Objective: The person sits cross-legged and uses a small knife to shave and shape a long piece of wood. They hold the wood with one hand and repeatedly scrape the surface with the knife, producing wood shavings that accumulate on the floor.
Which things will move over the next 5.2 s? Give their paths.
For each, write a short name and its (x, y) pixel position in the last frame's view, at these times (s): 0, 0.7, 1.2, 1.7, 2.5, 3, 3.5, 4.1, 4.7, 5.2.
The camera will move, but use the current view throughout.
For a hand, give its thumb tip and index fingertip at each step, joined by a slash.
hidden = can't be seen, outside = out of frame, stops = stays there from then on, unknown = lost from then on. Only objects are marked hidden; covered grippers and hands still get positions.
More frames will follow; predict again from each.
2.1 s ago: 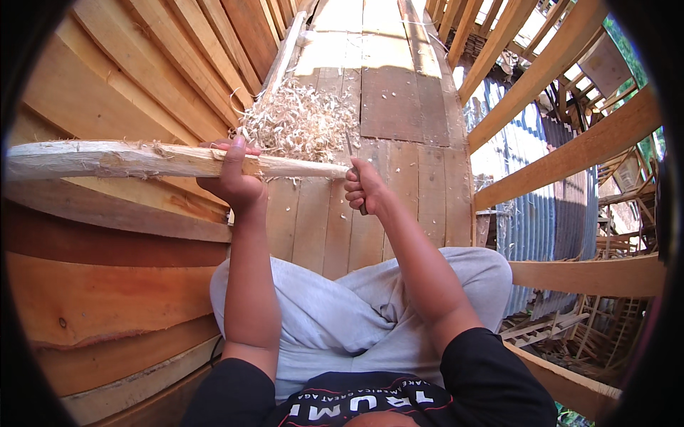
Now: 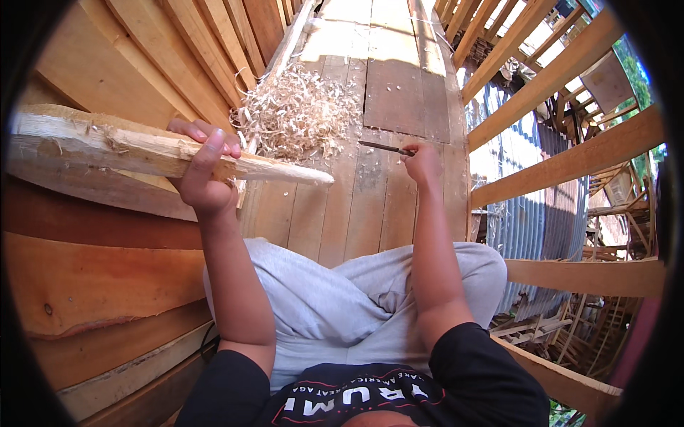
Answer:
long pale tapered wooden stick: (171, 154) (171, 148) (174, 143) (172, 143) (177, 138) (171, 142) (173, 143) (172, 139) (171, 145) (174, 144)
small knife with dark handle: (395, 149) (392, 140) (335, 171) (315, 167) (330, 171) (305, 164) (306, 162) (331, 171) (327, 179) (341, 178)
left hand: (212, 136)/(194, 135) (231, 133)/(210, 133) (248, 129)/(230, 132) (238, 131)/(220, 133) (245, 128)/(224, 128) (229, 128)/(211, 129) (226, 128)/(209, 130) stops
right hand: (400, 171)/(399, 160) (400, 150)/(403, 151) (333, 175)/(339, 195) (320, 170)/(324, 188) (332, 174)/(336, 188) (321, 175)/(327, 189) (322, 176)/(327, 192) (336, 179)/(341, 198) (337, 185)/(347, 205) (350, 188)/(356, 197)

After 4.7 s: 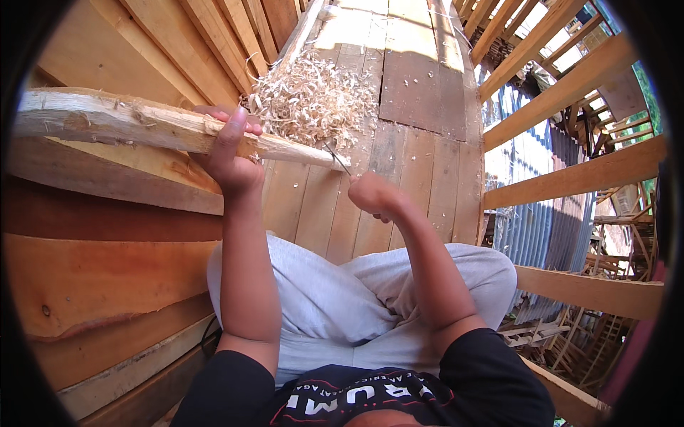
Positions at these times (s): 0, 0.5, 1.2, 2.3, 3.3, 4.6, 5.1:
long pale tapered wooden stick: (182, 128) (185, 127) (197, 125) (200, 118) (183, 128) (174, 128) (172, 122)
small knife with dark handle: (346, 171) (359, 171) (362, 174) (367, 180) (392, 178) (390, 173) (387, 171)
left hand: (243, 113)/(225, 115) (241, 111)/(224, 115) (257, 111)/(238, 113) (276, 108)/(261, 111) (234, 125)/(218, 119) (231, 134)/(219, 126) (236, 134)/(223, 126)
right hand: (356, 178)/(365, 199) (368, 182)/(373, 192) (363, 189)/(367, 194) (366, 201)/(367, 202) (406, 183)/(405, 172) (403, 175)/(404, 164) (399, 177)/(399, 165)

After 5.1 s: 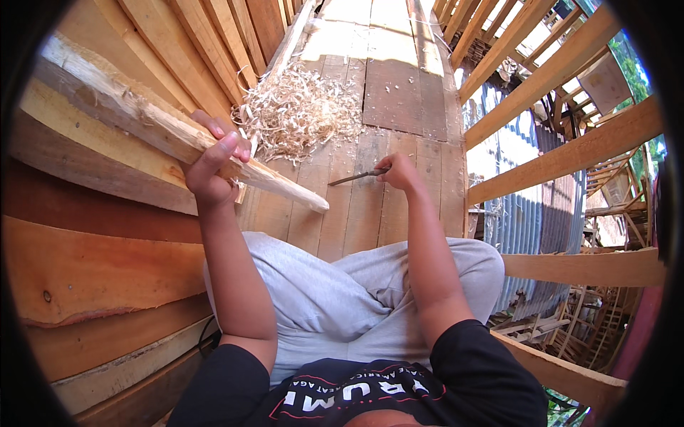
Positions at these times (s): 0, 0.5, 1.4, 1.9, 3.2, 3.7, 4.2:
long pale tapered wooden stick: (171, 130) (170, 133) (170, 134) (179, 141) (185, 132) (193, 127) (193, 131)
small knife with dark handle: (367, 174) (386, 155) (363, 173) (339, 152) (308, 160) (322, 156) (322, 160)
left hand: (227, 140)/(215, 133) (225, 140)/(214, 133) (225, 139)/(212, 133) (239, 130)/(220, 129) (236, 119)/(227, 124) (241, 114)/(234, 120) (238, 117)/(229, 123)
right hand: (379, 179)/(378, 168) (396, 170)/(398, 159) (378, 172)/(377, 165) (348, 162)/(350, 164) (321, 167)/(323, 182) (328, 166)/(330, 182) (330, 168)/(335, 183)

